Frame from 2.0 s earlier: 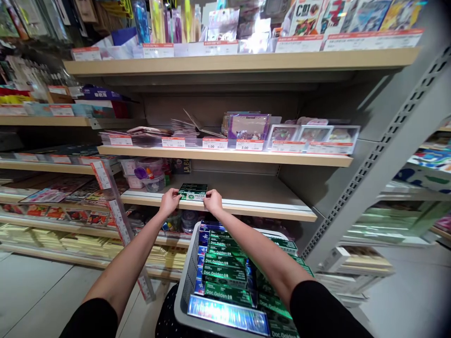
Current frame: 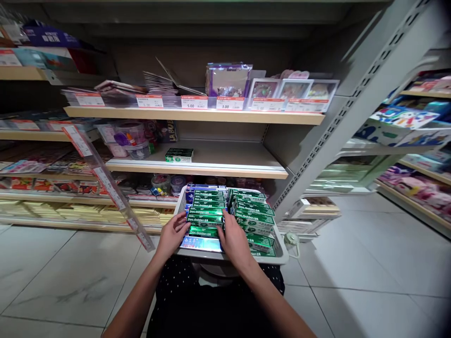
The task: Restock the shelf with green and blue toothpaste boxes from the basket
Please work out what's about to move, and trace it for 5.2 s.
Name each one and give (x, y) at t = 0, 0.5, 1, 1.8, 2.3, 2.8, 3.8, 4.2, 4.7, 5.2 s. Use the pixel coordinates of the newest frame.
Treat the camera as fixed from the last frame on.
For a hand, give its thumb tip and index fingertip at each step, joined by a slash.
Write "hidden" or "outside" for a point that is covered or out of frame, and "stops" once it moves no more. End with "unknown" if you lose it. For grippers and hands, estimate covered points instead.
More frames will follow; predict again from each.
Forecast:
green toothpaste box: (205, 219) (203, 221) (202, 221) (179, 167) (179, 162) (180, 161) stops
left hand: (190, 224)/(187, 214) (187, 217)/(184, 216) (185, 214)/(182, 211) (167, 166)/(164, 163) (168, 161)/(166, 157) (169, 158)/(168, 157) (168, 157)/(166, 155) (178, 179)/(179, 173) (229, 196)/(231, 187) (235, 195)/(234, 190)
right hand: (221, 226)/(219, 210) (219, 223)/(217, 219) (215, 223)/(216, 220) (190, 168)/(193, 164) (190, 163)/(190, 159) (190, 160)/(191, 156) (193, 163)/(192, 154) (227, 171)/(223, 165) (263, 202)/(258, 190) (263, 199)/(262, 193)

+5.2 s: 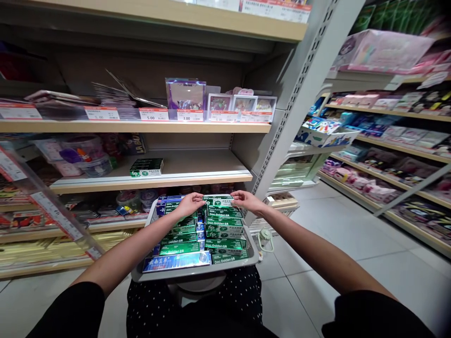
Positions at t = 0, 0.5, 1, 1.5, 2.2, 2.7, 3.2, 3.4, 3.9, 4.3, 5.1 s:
green toothpaste box: (218, 202) (218, 200) (182, 182) (143, 177) (144, 173) stops
left hand: (206, 203)/(205, 197) (206, 200)/(206, 196) (170, 181)/(167, 177) (131, 178)/(129, 172) (134, 173)/(129, 171) (135, 173)/(127, 172) (129, 177)/(122, 172) (130, 189)/(125, 184) (156, 232)/(154, 224) (159, 238)/(158, 226) (154, 234)/(153, 230)
right hand: (231, 202)/(230, 197) (228, 201)/(230, 197) (193, 182)/(197, 176) (157, 177)/(159, 174) (158, 174)/(160, 170) (156, 176)/(161, 168) (158, 179)/(165, 171) (166, 187)/(169, 179) (184, 237)/(195, 215) (187, 236)/(192, 219) (185, 234)/(188, 220)

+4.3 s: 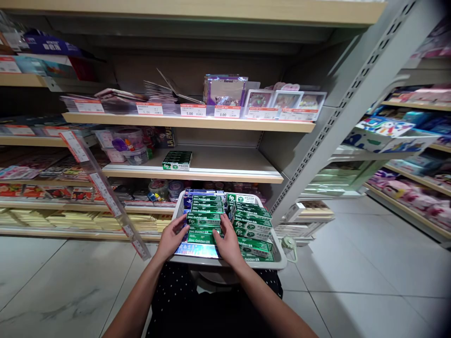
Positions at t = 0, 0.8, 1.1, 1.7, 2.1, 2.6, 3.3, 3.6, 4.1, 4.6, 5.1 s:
green toothpaste box: (204, 223) (201, 222) (196, 221) (175, 172) (175, 169) (177, 166) stops
left hand: (189, 226)/(188, 215) (186, 222)/(183, 218) (182, 220)/(180, 216) (164, 171)/(162, 167) (165, 169)/(164, 166) (167, 166)/(165, 163) (168, 165)/(162, 161) (167, 165)/(159, 159) (178, 201)/(175, 195) (193, 219)/(192, 207) (190, 217)/(190, 207)
right hand: (215, 229)/(219, 213) (213, 227)/(216, 214) (211, 224)/(211, 213) (188, 172)/(190, 168) (188, 171)/(189, 166) (189, 167)/(189, 163) (187, 168)/(192, 160) (186, 170)/(193, 160) (207, 199)/(213, 184) (215, 221)/(225, 206) (213, 223)/(221, 206)

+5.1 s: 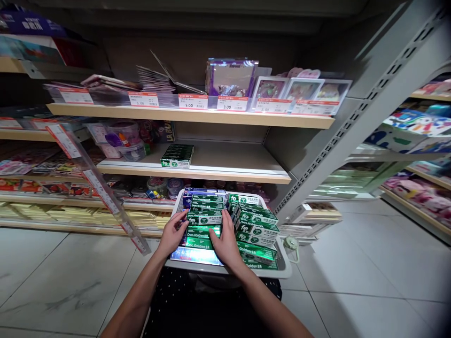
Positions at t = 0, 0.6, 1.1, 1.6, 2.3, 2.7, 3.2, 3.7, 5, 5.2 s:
green toothpaste box: (204, 220) (204, 218) (201, 217) (174, 172) (175, 165) stops
left hand: (188, 220)/(189, 209) (187, 218)/(187, 213) (185, 217)/(183, 213) (163, 172)/(159, 169) (164, 165)/(161, 163) (166, 161)/(161, 160) (168, 163)/(161, 159) (167, 185)/(164, 182) (188, 205)/(187, 208) (189, 205)/(187, 207)
right hand: (213, 228)/(222, 209) (215, 224)/(222, 210) (214, 224)/(217, 212) (187, 175)/(189, 170) (187, 167)/(188, 163) (187, 164)/(189, 160) (186, 162)/(193, 157) (211, 186)/(215, 178) (217, 207)/(219, 203) (217, 207)/(219, 202)

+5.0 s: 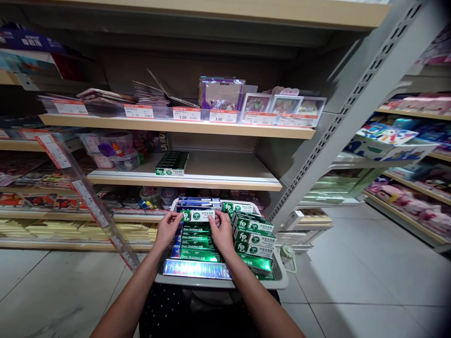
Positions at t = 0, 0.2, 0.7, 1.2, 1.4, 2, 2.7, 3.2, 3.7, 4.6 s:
green toothpaste box: (198, 216) (197, 216) (196, 216) (180, 195) (169, 180) (168, 176) (169, 172) stops
left hand: (182, 214)/(181, 218) (182, 214)/(181, 216) (181, 215)/(179, 214) (168, 194)/(165, 190) (159, 179)/(156, 174) (158, 175)/(155, 171) (159, 171)/(156, 169) (161, 173)/(154, 167) (150, 175)/(149, 172) (181, 214)/(181, 209)
right hand: (212, 216)/(213, 212) (212, 216)/(213, 210) (211, 216)/(211, 209) (194, 196)/(196, 188) (183, 182)/(186, 178) (181, 177)/(182, 173) (182, 173)/(183, 169) (181, 176)/(184, 167) (182, 185)/(191, 171) (210, 213)/(213, 205)

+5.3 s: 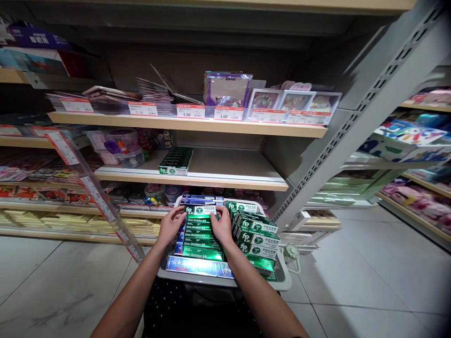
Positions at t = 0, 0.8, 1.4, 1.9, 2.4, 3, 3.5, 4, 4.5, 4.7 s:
green toothpaste box: (201, 210) (200, 212) (183, 190) (172, 174) stops
left hand: (186, 213)/(185, 207) (187, 215)/(186, 207) (170, 191)/(167, 184) (162, 174)/(159, 169) (163, 172)/(159, 167) (194, 207)/(194, 202) (247, 230)/(242, 218) (244, 239)/(242, 231) (237, 234)/(236, 228) (235, 234)/(234, 228)
right hand: (213, 213)/(215, 209) (213, 215)/(214, 208) (195, 194)/(199, 186) (185, 176)/(187, 171) (184, 175)/(187, 169) (262, 192)/(260, 187) (281, 239)/(275, 219) (280, 248)/(281, 240) (272, 245)/(277, 242) (269, 245)/(275, 241)

